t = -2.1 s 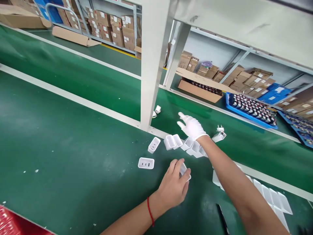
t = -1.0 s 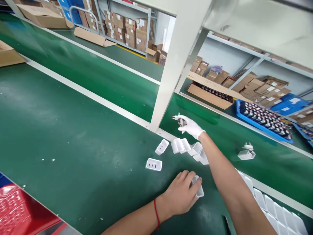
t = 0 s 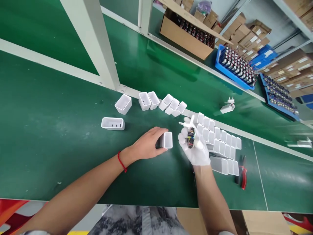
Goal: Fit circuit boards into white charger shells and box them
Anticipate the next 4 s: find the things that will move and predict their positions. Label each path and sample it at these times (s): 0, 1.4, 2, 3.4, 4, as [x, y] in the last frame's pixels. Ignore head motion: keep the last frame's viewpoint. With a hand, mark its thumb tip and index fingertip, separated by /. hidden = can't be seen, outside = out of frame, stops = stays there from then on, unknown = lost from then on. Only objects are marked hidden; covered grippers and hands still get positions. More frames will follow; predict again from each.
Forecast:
circuit board with white plug cap: [191, 136] [174, 138] [170, 137] [169, 139] [169, 140]
right hand: [196, 140]/[189, 119] [175, 152]/[197, 124] [170, 152]/[190, 126] [169, 142]/[180, 124] [169, 141]/[186, 123]

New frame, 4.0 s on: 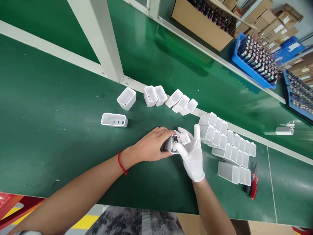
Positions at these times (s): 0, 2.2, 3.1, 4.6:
circuit board with white plug cap: [177, 142] [173, 143] [166, 143] hidden
left hand: [172, 153]/[178, 136] [169, 143]/[172, 135] [169, 142]/[171, 135] [165, 136]/[172, 135]

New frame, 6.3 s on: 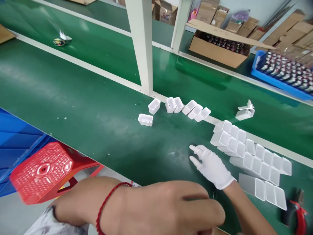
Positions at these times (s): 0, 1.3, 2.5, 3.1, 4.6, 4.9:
white charger shell: [145, 120] [186, 139] [181, 139] [181, 142] [182, 145] [185, 146]
left hand: outside [185, 152]/[192, 131] [183, 149]/[184, 142] [186, 159]/[191, 130] [187, 161]/[191, 136] [183, 156]/[195, 137]

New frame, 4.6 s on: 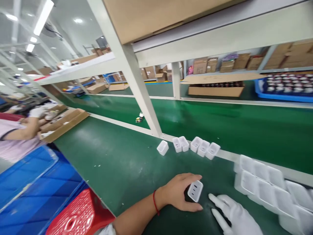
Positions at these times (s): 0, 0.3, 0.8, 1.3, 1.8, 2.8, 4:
white charger shell: [195, 191] [198, 192] [196, 188] [198, 189] [197, 190] [202, 195] [198, 190]
circuit board with white plug cap: [139, 119] [139, 119] [139, 119] hidden hidden [164, 124] [175, 152]
left hand: [204, 217]/[203, 178] [198, 208]/[207, 179] [198, 197]/[201, 175] [201, 204]/[203, 177] [202, 208]/[203, 177] [204, 212]/[204, 182] [198, 201]/[200, 179]
right hand: [217, 206]/[210, 195] [218, 207]/[210, 195] [216, 209]/[209, 195] [218, 206]/[212, 196] [214, 207]/[209, 195] [164, 126]/[169, 122] [214, 162]/[213, 150]

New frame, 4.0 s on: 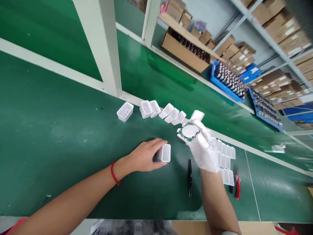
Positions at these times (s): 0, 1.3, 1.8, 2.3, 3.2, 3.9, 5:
circuit board with white plug cap: [190, 131] hidden [167, 145] [167, 147] [163, 145] [165, 148] [164, 149]

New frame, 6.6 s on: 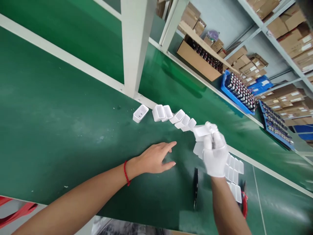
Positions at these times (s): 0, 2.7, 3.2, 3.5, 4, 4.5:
white charger shell: [201, 133] hidden [247, 140] stops
bunch of white charger shells: hidden outside outside outside [185, 156] [177, 151]
thin white foam sheet: hidden hidden hidden hidden [262, 202] [236, 187]
right hand: [206, 135]/[208, 123] outside unknown

